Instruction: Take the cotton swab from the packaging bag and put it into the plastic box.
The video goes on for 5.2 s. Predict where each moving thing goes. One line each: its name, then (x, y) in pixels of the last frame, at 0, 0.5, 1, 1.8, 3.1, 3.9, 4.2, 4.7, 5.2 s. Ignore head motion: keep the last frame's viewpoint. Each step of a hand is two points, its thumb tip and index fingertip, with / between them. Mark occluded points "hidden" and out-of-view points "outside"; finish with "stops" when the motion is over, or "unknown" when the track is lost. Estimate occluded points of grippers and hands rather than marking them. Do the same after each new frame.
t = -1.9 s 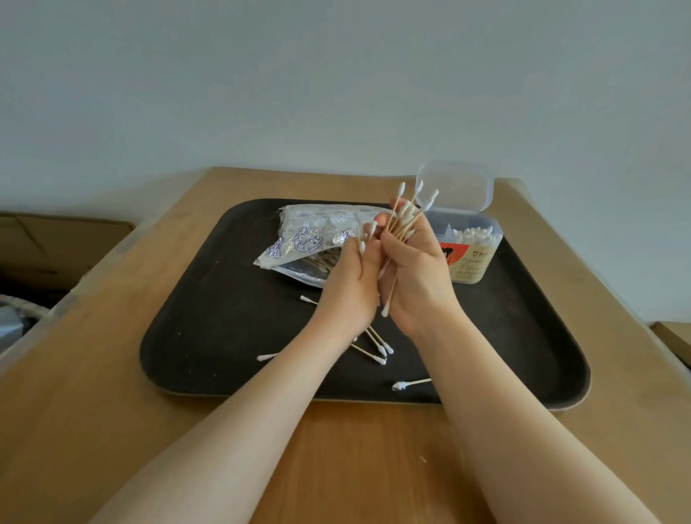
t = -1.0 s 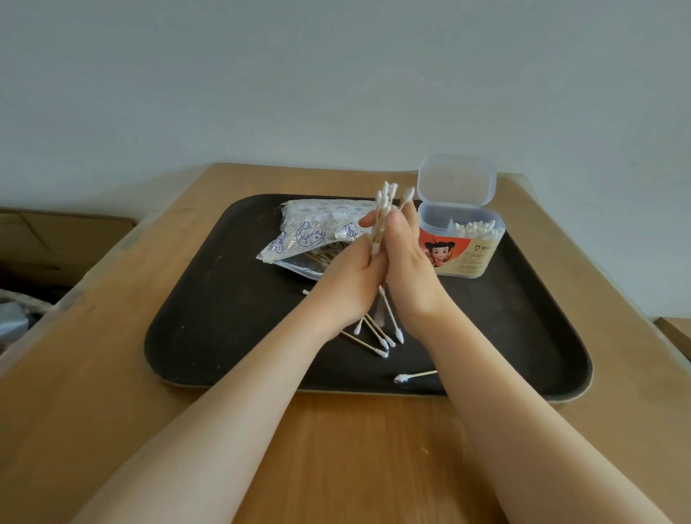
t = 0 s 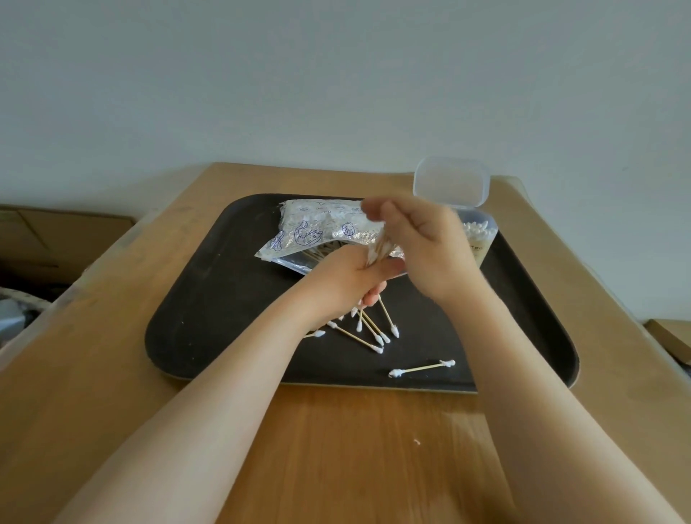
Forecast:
bunch of cotton swabs: (379, 248) (332, 209) (389, 247) (405, 228) (476, 216) hidden hidden hidden hidden
left hand: (405, 258)/(386, 286) (338, 171)/(358, 217) (408, 261)/(395, 291) (373, 166)/(401, 214) (458, 241)/(456, 227) (466, 240)/(448, 213) (453, 232)/(452, 204) (322, 339)/(325, 314) (342, 314)/(335, 294)
right hand: (390, 201)/(365, 192) (402, 215)/(338, 216) (393, 174)/(358, 178) (414, 194)/(419, 218) (474, 201)/(472, 202) (447, 214)/(458, 234) (453, 212)/(459, 205) (412, 353)/(406, 337) (372, 300)/(400, 321)

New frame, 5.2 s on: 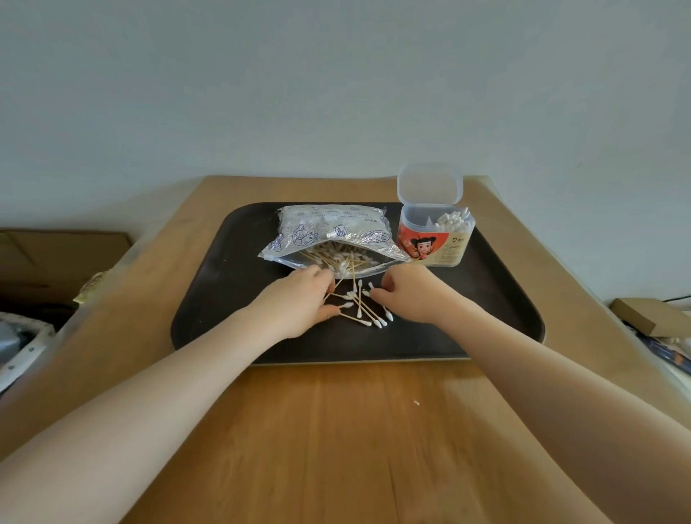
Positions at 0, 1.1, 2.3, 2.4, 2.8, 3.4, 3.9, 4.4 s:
silver printed packaging bag: (334, 240) (334, 240) (334, 240) (334, 240) (334, 240) (344, 233) (345, 225) (345, 222)
bunch of cotton swabs: (360, 305) (363, 285) (373, 256) (370, 252) (349, 240) (324, 239) (337, 198) (327, 201)
left hand: (343, 304)/(335, 287) (338, 281)/(336, 280) (371, 247)/(373, 276) (370, 248)/(370, 279) (366, 236)/(368, 277) (327, 244)/(312, 248) (337, 200)/(333, 199) (327, 204)/(322, 216)
right hand: (368, 291)/(393, 307) (390, 298)/(386, 292) (380, 249)/(371, 227) (382, 236)/(370, 224) (358, 231)/(346, 216) (363, 275)/(342, 255) (357, 272)/(335, 246) (350, 260)/(333, 247)

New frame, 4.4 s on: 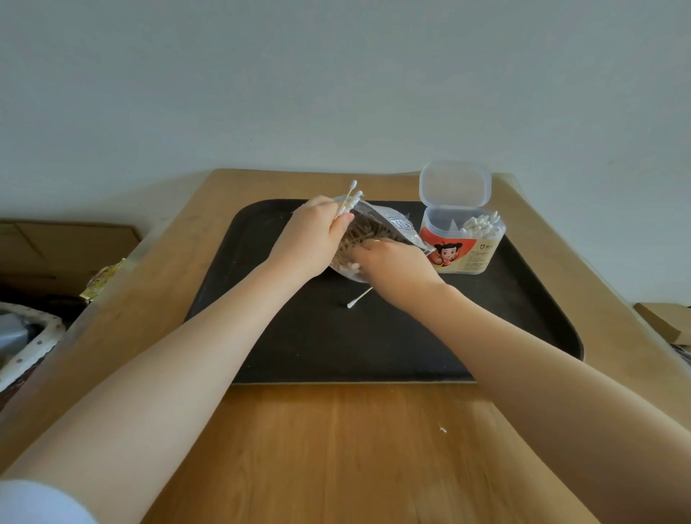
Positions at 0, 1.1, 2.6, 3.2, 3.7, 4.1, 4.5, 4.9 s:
silver printed packaging bag: (369, 229) (326, 233) stops
bunch of cotton swabs: (347, 203) (406, 246) (389, 230) (380, 241) (373, 221) (396, 226) (398, 261) (386, 266)
left hand: (346, 207)/(340, 218) (407, 241)/(412, 261) (390, 240)/(385, 257) (406, 232)/(407, 262) (388, 201)/(404, 220) (415, 226)/(430, 229) (417, 273)/(409, 300) (391, 292)/(398, 296)
right hand: (369, 267)/(350, 252) (407, 233)/(414, 220) (411, 225)/(410, 205) (426, 202)/(407, 178) (425, 240)/(371, 235) (435, 222)/(377, 213) (418, 189)/(379, 203) (383, 236)/(372, 217)

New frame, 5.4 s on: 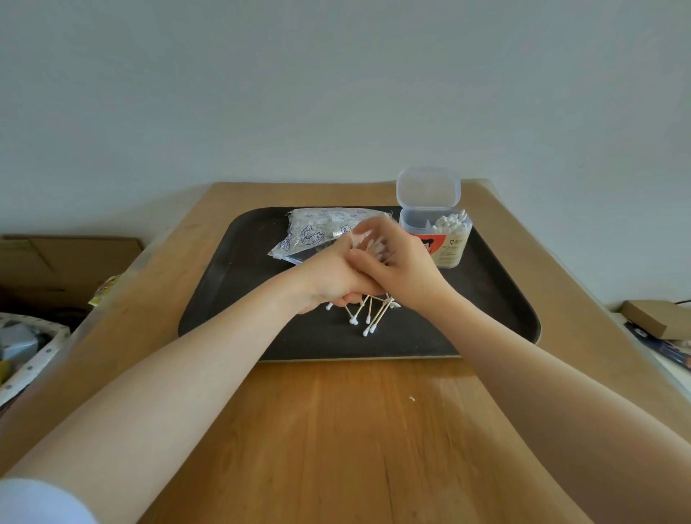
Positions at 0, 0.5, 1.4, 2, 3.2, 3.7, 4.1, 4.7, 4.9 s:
clear plastic box with hinged lid: (435, 229) (435, 229) (435, 229) (445, 224) (443, 247) stops
bunch of cotton swabs: (370, 248) (371, 244) (387, 226) (467, 179) (479, 219) (453, 219) (443, 217) (446, 203) (473, 196)
left hand: (384, 294)/(391, 258) (357, 212)/(373, 235) (369, 220)/(376, 208) (465, 228)/(440, 200) (458, 225)/(455, 188) (471, 230)/(482, 249) (438, 200)/(443, 214) (435, 199)/(448, 204) (456, 185)/(447, 197)
right hand: (349, 247)/(354, 239) (386, 210)/(390, 221) (394, 215)/(395, 215) (476, 170)/(474, 171) (484, 189)/(488, 202) (457, 170)/(457, 202) (455, 184)/(459, 205) (452, 197)/(452, 195) (478, 189)/(477, 187)

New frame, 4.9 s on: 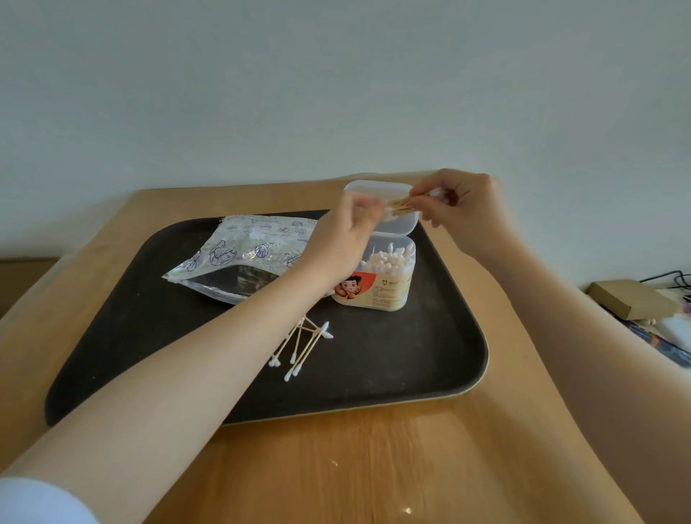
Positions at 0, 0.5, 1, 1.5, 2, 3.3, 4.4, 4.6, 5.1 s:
clear plastic box with hinged lid: (377, 265) (378, 258) (378, 256) (370, 252) (373, 253) (364, 250) stops
bunch of cotton swabs: (407, 204) (401, 210) (406, 219) (404, 231) (403, 259) hidden hidden hidden hidden
small bunch of cotton swabs: (301, 345) (301, 345) (301, 345) (301, 345) (301, 345) (301, 345) (285, 331) (308, 321) (350, 307)
left hand: (384, 195)/(379, 207) (406, 275)/(387, 228) (408, 275)/(388, 231) (371, 319)/(374, 275) (388, 299)/(376, 264) (302, 263)/(305, 261) (268, 336)/(270, 327) (290, 334)/(276, 315) (265, 313)/(276, 301)
right hand: (412, 196)/(411, 194) (412, 200)/(410, 201) (415, 209)/(413, 211) (417, 220)/(414, 221) (413, 253)/(412, 250) (332, 286)/(317, 266) (311, 325)/(308, 326) (344, 325)/(342, 320) (361, 323)/(367, 331)

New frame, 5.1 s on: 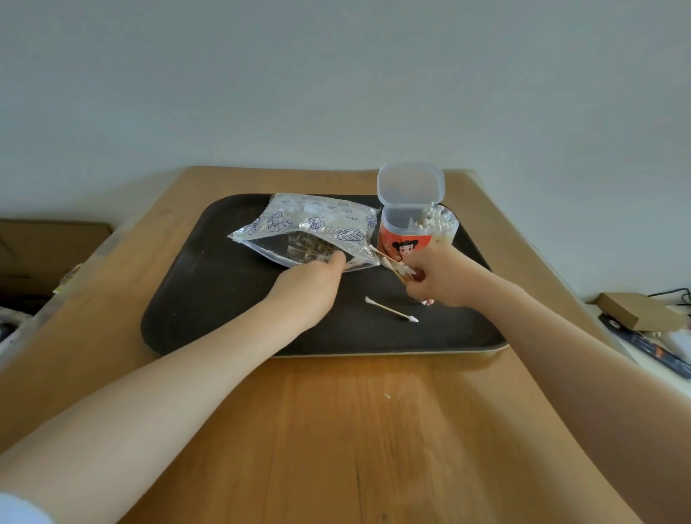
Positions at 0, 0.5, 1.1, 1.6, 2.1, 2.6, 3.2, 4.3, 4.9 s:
small bunch of cotton swabs: (402, 271) (415, 268) (365, 259) (353, 242) (353, 217) (337, 223) (366, 241) (394, 192) (447, 168)
left hand: (324, 273)/(332, 264) (386, 298)/(381, 291) (352, 248)/(375, 256) (369, 238)/(368, 257) (351, 224)/(358, 237) (343, 210)/(357, 215) (371, 258)/(377, 271) (368, 186)/(379, 196) (441, 236)/(424, 218)
right hand: (407, 288)/(415, 292) (419, 283)/(428, 288) (367, 274)/(367, 281) (363, 274)/(358, 278) (354, 254)/(353, 272) (385, 226)/(331, 221) (372, 171)/(343, 197) (392, 202)/(384, 203) (440, 179)/(431, 180)

